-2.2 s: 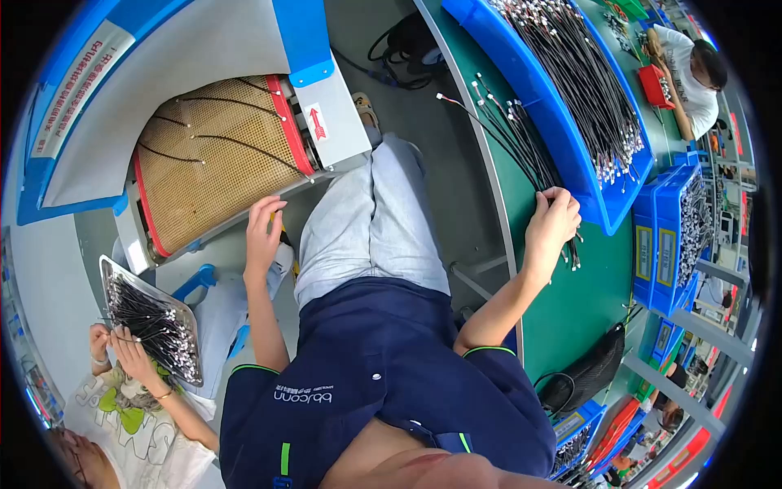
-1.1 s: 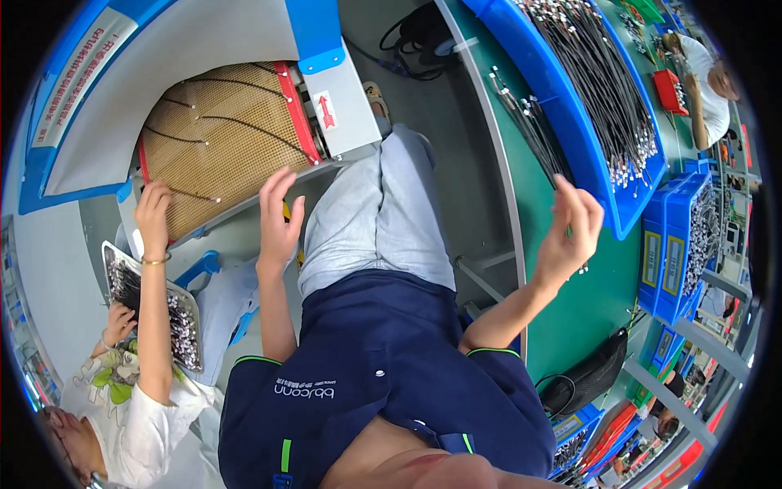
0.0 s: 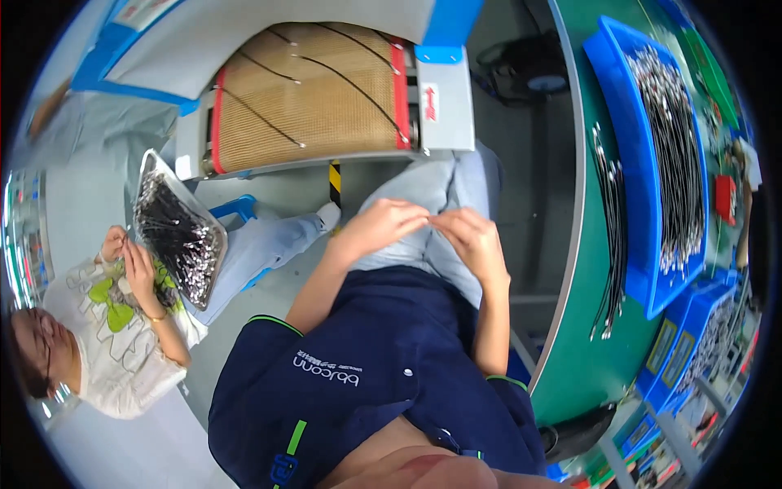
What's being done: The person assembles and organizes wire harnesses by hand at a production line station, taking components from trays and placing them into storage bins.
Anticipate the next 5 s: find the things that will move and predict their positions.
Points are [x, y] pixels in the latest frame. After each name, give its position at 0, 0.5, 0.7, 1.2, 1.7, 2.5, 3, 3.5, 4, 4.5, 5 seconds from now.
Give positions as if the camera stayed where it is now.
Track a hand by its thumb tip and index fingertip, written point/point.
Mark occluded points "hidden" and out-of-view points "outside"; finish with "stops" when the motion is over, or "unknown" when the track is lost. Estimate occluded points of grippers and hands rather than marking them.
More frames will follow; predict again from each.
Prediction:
black cable with white connectors: [472, 232] [467, 229] [467, 227] [461, 235] [454, 233] [454, 223] [439, 214] [401, 188] [397, 192] [387, 194] [383, 183]
left hand: [422, 225]/[424, 217] [432, 221]/[429, 216] [432, 218]/[432, 219] [427, 229]/[426, 225] [413, 224]/[412, 215] [407, 216]/[406, 212] [392, 211]/[391, 207] [321, 189]/[321, 183] [309, 188]/[308, 183] [301, 189]/[301, 182] [303, 183]/[302, 177]
right hand: [441, 231]/[438, 221] [443, 221]/[442, 214] [441, 221]/[442, 215] [437, 228]/[439, 224] [428, 227]/[430, 221] [431, 222]/[432, 214] [440, 220]/[440, 211] [478, 211]/[481, 207] [476, 210]/[480, 206] [471, 218]/[474, 217] [470, 207]/[475, 207]

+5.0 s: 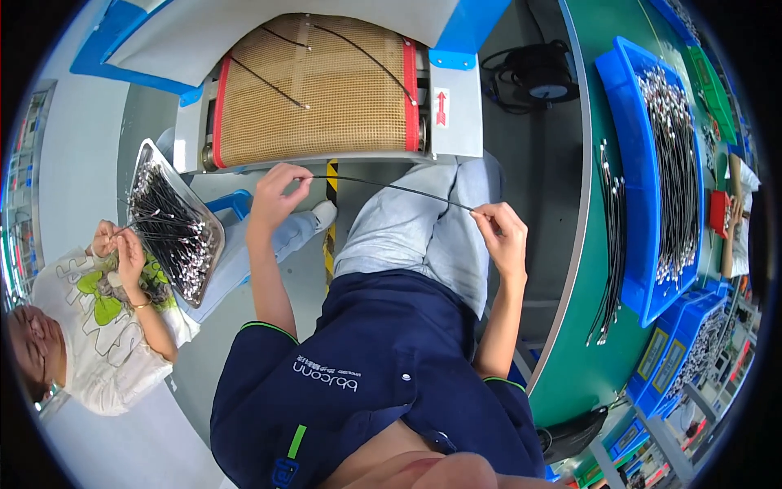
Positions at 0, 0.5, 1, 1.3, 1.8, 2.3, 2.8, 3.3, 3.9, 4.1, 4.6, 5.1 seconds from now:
black cable with white connectors: [390, 186] [359, 100] [365, 80] stops
black cable with white connectors: hidden hidden hidden [617, 262] [622, 264] [620, 274] [447, 220] [449, 214] [458, 235] [460, 241] stops
left hand: [306, 182]/[306, 176] [312, 72]/[310, 69] [342, 125]/[352, 110] [420, 249]/[433, 235] [429, 250]/[437, 242] [425, 244]/[437, 231] [386, 221]/[387, 214] [399, 224]/[398, 218] [421, 236]/[418, 227] [415, 236]/[417, 229] stops
right hand: [474, 214]/[480, 214] [419, 164]/[424, 163] [572, 219]/[577, 211] [613, 278]/[623, 277] [620, 280]/[623, 284] [628, 284]/[636, 275] [488, 238]/[491, 233] [469, 224]/[470, 215] [433, 233]/[436, 227] [431, 238]/[434, 232] stops

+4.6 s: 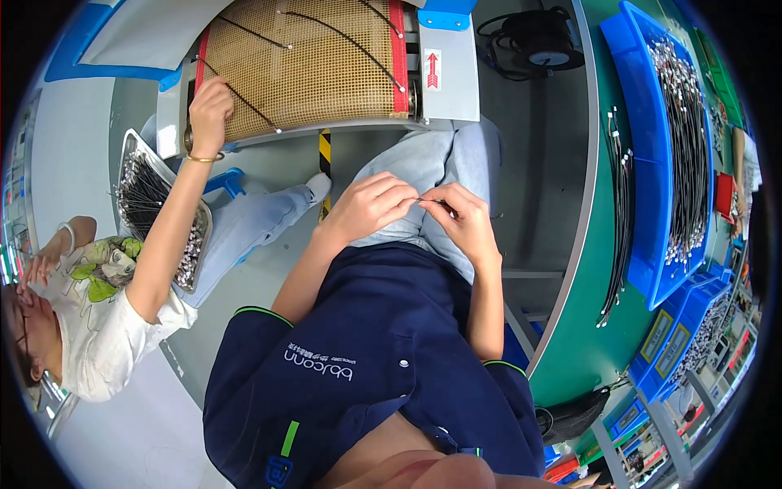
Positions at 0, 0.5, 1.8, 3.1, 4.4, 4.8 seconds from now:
black cable with white connectors: [450, 209] [451, 206] [408, 166] [365, 120] [339, 43] [339, 43]
black cable with white connectors: hidden hidden hidden hidden [614, 230] [629, 251]
left hand: [407, 203]/[411, 195] [405, 199]/[406, 192] [311, 162]/[309, 155] [287, 107]/[284, 101] [355, 136]/[359, 117] [373, 163]/[380, 149]
right hand: [422, 204]/[426, 196] [427, 204]/[430, 198] [488, 195]/[492, 191] [446, 171]/[451, 169] [612, 244]/[621, 245] [629, 262]/[630, 264]

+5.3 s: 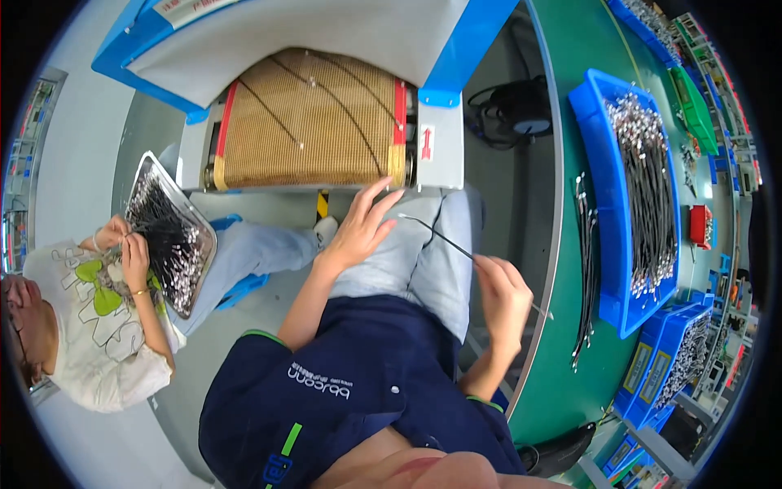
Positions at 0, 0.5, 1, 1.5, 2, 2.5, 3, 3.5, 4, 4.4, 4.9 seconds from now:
black cable with white connectors: [474, 258] [457, 256] [467, 260] [461, 262] [452, 265] [451, 258] [452, 256] [449, 256] [434, 247] [431, 239] [398, 223]
left hand: [391, 220]/[394, 192] [398, 247]/[401, 241] [408, 256]/[411, 251] [406, 259]/[408, 253] [412, 255]/[412, 247] [422, 255]/[424, 249] [420, 248]/[421, 243] [404, 243]/[403, 238] [384, 233]/[382, 228] [371, 227]/[371, 223] [328, 214]/[327, 210]
right hand: [487, 267]/[488, 258] [436, 253]/[436, 247] [427, 257]/[426, 251] [417, 261]/[418, 256] [423, 254]/[425, 249] [431, 252]/[436, 249] [436, 249]/[441, 246] [432, 253]/[437, 248] [436, 250]/[439, 243] [443, 247]/[445, 241] [472, 245]/[475, 242]

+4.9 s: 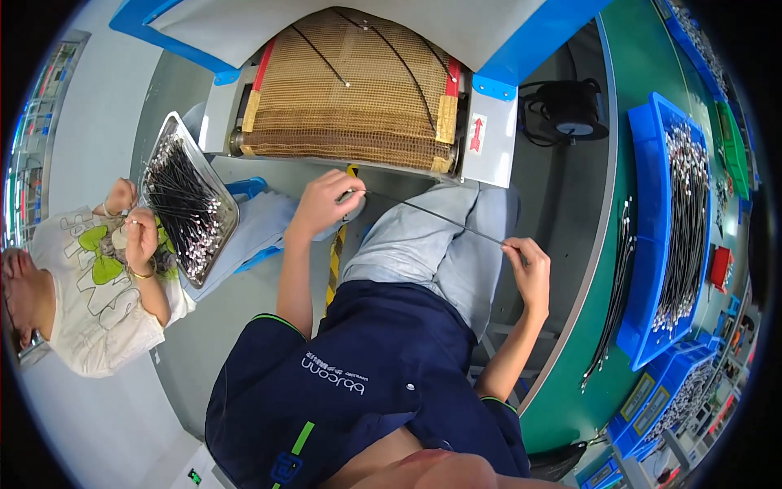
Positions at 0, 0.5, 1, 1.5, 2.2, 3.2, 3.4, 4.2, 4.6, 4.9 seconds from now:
black cable with white connectors: [434, 214] [437, 215] [433, 213] [393, 113] [410, 97] stops
black cable with white connectors: hidden hidden hidden hidden hidden [640, 321] [604, 300] [503, 265] [496, 257] [487, 260]
left hand: [360, 194]/[359, 190] [344, 191]/[343, 185] [346, 191]/[345, 186] [348, 75]/[349, 70] [365, 161]/[370, 144] [386, 186]/[394, 175] [386, 188]/[394, 171] [436, 239]/[434, 232] [446, 242]/[444, 233] [443, 242]/[441, 233]
right hand: [505, 246]/[509, 243] [497, 249]/[502, 248] [495, 250]/[502, 251] [443, 187]/[450, 188] [560, 248]/[569, 237] [632, 326]/[643, 324] [597, 300]/[608, 292] [463, 247]/[465, 240] stops

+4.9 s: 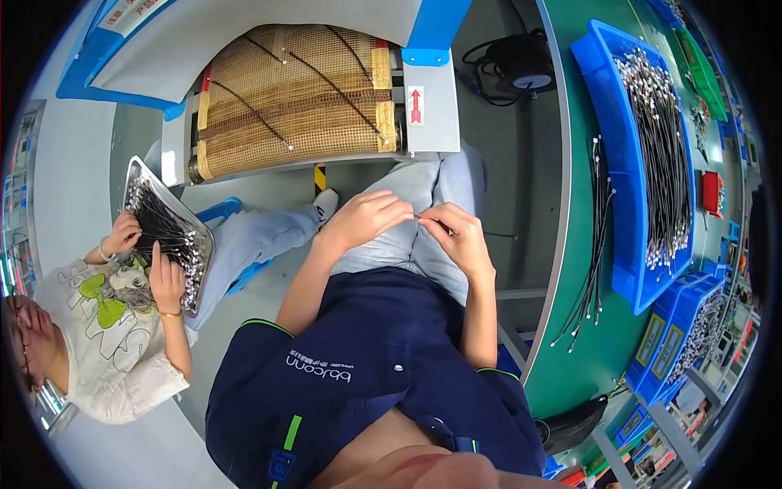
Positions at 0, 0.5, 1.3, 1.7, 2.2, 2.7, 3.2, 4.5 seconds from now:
black cable with white connectors: [455, 229] [451, 222] [441, 218] [434, 215] [400, 191] [395, 197] [391, 199] [329, 100]
left hand: [406, 220]/[402, 212] [415, 220]/[416, 211] [391, 213]/[390, 209] [370, 206]/[369, 202] [318, 188]/[316, 182] [312, 188]/[311, 182] [308, 187]/[307, 181] [273, 81]/[273, 65]
right hand: [421, 222]/[424, 215] [426, 217]/[431, 213] [433, 220]/[434, 212] [445, 222]/[445, 215] [479, 211]/[482, 203] [473, 220]/[475, 217] [467, 226]/[472, 225] [514, 210]/[520, 200]

